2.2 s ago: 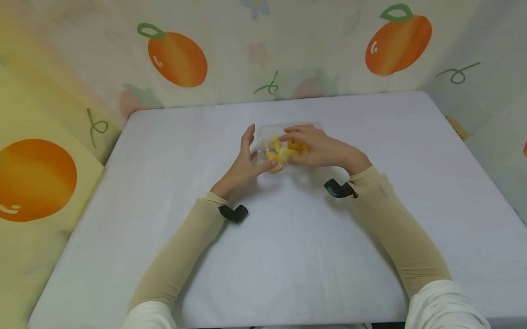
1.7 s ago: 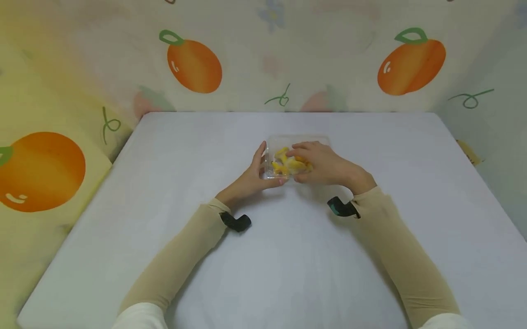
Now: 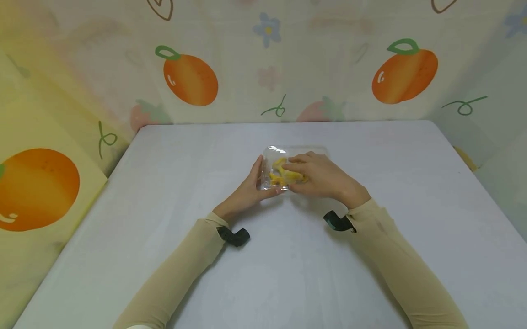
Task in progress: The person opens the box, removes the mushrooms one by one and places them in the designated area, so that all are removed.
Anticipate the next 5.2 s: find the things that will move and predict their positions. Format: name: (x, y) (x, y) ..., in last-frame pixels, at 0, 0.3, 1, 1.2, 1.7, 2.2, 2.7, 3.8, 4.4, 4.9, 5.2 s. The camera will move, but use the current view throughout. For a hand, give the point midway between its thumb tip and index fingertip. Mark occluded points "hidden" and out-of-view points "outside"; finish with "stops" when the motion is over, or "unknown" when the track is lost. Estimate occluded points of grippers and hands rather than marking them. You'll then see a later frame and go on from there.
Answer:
right hand: (281, 176) (282, 176) (283, 177) (283, 177) (284, 174) (283, 175) (284, 172) (285, 167) (285, 161) (293, 155) (304, 146)

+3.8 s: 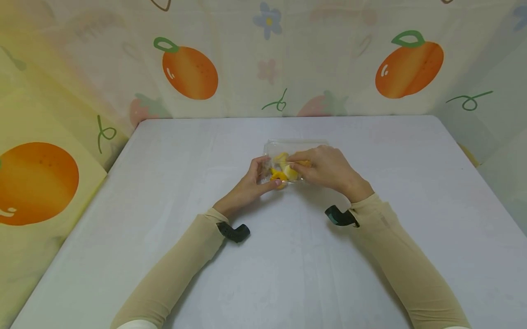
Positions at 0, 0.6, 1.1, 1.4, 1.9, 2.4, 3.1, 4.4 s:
right hand: (285, 163) (285, 157) (294, 151) (305, 142) (314, 127) (319, 128) (325, 127) (326, 131)

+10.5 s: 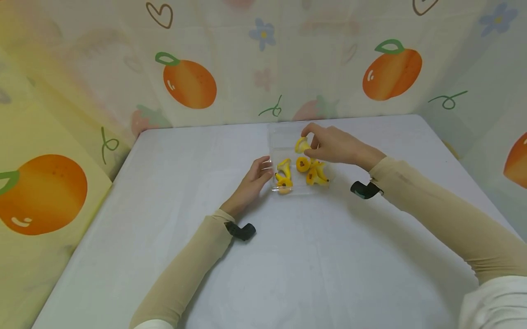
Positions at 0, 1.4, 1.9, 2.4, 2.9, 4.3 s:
yellow toy mushroom: (305, 147) (328, 128) (339, 124) (349, 123) (352, 125) (356, 137)
right hand: (299, 147) (321, 125) (333, 121) (342, 120) (347, 122) (350, 133)

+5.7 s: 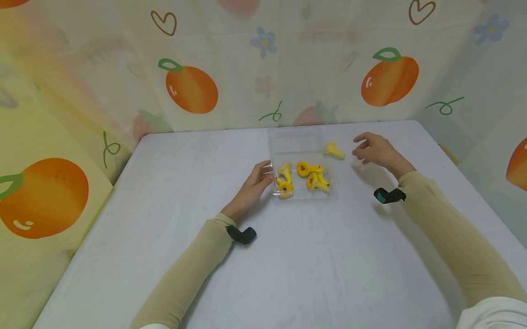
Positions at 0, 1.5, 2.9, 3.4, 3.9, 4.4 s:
yellow toy mushroom: (334, 151) (339, 158) (354, 158) stops
right hand: (347, 148) (330, 158) (347, 156) (346, 156) (345, 154) (346, 143)

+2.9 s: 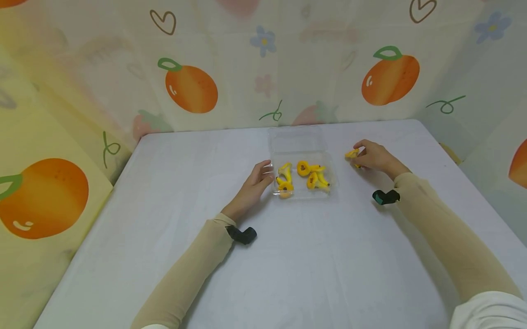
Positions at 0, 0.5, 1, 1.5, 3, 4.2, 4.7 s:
right hand: (347, 156) (347, 155) (346, 153) (346, 143) (318, 129) (292, 140) (287, 149)

